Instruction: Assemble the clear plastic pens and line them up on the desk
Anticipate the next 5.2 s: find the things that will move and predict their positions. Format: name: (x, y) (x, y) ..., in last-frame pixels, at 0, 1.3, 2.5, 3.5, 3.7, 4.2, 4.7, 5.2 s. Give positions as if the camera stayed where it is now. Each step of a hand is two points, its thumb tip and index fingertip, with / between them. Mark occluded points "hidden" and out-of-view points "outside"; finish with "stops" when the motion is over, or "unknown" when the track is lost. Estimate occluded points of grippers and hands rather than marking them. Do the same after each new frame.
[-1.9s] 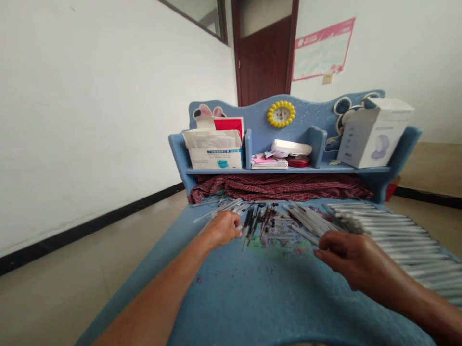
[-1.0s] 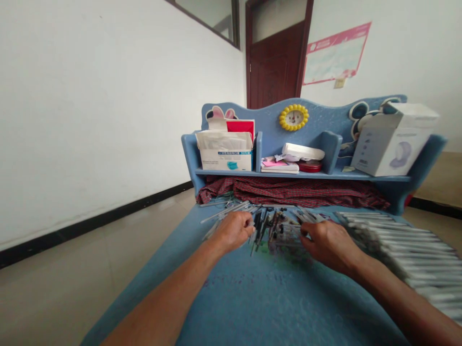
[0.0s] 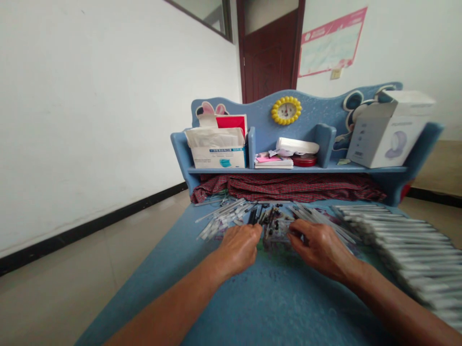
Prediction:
clear plastic pen with black end: (292, 231) hidden hidden hidden (287, 232) (280, 236) (294, 222) (291, 221)
thin pen refill: hidden (247, 233) (252, 233) (249, 236) (256, 239) (270, 234) hidden hidden
left hand: (250, 245)/(258, 241) (238, 236)/(244, 235) (243, 240)/(249, 241) (243, 247)/(248, 246) (250, 247)/(255, 246) (272, 234)/(265, 227) (264, 236)/(266, 238) (267, 232)/(269, 236)
right hand: (292, 235)/(292, 239) (305, 223)/(302, 226) (307, 222)/(303, 223) (300, 230)/(300, 235) (297, 233)/(297, 240) (289, 241)/(288, 246) (299, 223)/(298, 226) (299, 225)/(297, 228)

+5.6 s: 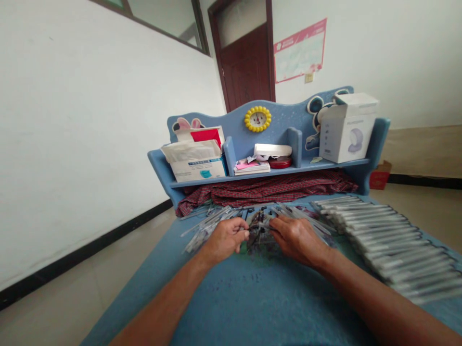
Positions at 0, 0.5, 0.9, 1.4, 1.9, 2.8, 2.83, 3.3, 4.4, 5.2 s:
clear plastic pen with black end: (266, 227) (259, 233) (259, 235) (259, 236) stops
right hand: (274, 230)/(274, 234) (271, 238)/(271, 242) (269, 240)/(271, 244) (269, 241)/(270, 246) (268, 244)/(270, 249) stops

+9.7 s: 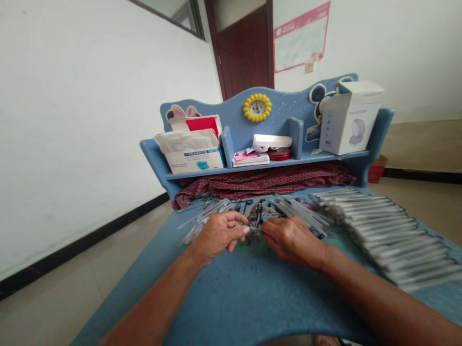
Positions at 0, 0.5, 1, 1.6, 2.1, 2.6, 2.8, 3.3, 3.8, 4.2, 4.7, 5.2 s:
clear plastic pen with black end: (257, 230) (257, 230) (257, 230) (257, 231) (257, 231) (257, 232) (258, 233) (258, 235) (257, 233) (257, 228) (263, 221) (278, 221)
left hand: (251, 229)/(248, 227) (251, 230)/(249, 226) (251, 231)/(248, 230) (251, 233)/(249, 231) (252, 233)/(249, 233) (252, 234)/(249, 233) (250, 233)/(249, 231) (250, 234)/(249, 231) (248, 228)/(247, 227) (245, 220)/(244, 222) (247, 223)/(247, 220) (248, 219)/(247, 229)
right hand: (267, 235)/(269, 239) (267, 235)/(269, 239) (267, 235)/(270, 239) (267, 236)/(269, 241) (267, 236)/(269, 240) (268, 237)/(269, 242) (267, 237)/(268, 242) (266, 239)/(269, 247) (267, 243)/(266, 243) (269, 237)/(273, 243) (263, 230)/(273, 239) (263, 230)/(263, 226)

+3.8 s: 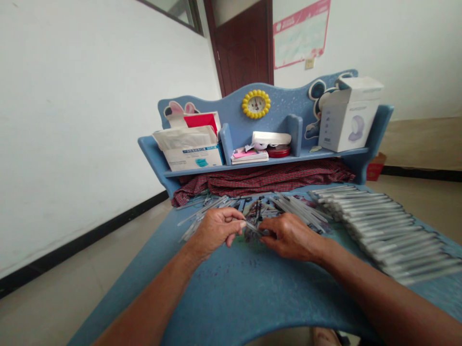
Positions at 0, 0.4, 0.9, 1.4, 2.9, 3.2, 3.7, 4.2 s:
clear plastic pen with black end: (256, 230) (256, 225) (261, 218) (276, 217) (276, 225) (276, 215) (276, 219) (272, 211)
left hand: (246, 224)/(245, 223) (243, 216)/(242, 218) (245, 220)/(246, 217) (247, 216)/(245, 225) (245, 220)/(245, 224) (249, 225)/(250, 231) (250, 226)/(249, 234) (246, 218)/(245, 226)
right hand: (265, 239)/(264, 239) (267, 234)/(272, 239) (261, 227)/(271, 235) (261, 226)/(261, 223) (258, 228)/(255, 231) (263, 216)/(263, 219) (260, 220)/(263, 224) (265, 210)/(266, 211)

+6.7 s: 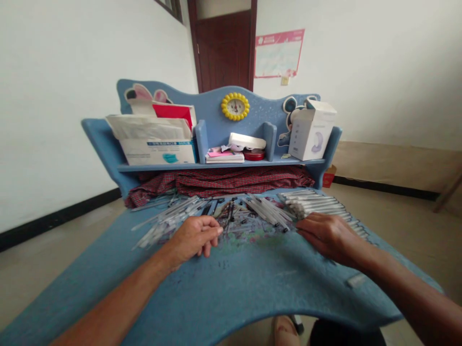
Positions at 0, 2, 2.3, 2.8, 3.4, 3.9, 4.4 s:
clear plastic pen with black end: (321, 229) (341, 235) hidden hidden hidden hidden hidden
thin translucent pen refill: hidden hidden hidden hidden (210, 230) (218, 219) hidden
clear plastic pen barrel: hidden hidden hidden (252, 207) (248, 215) (242, 214) (227, 237)
left hand: (224, 229)/(219, 237) (227, 233)/(220, 239) (217, 227)/(213, 233) (197, 219)/(195, 225) (214, 234)/(215, 233) (210, 223)/(213, 220) (218, 250)/(215, 253)

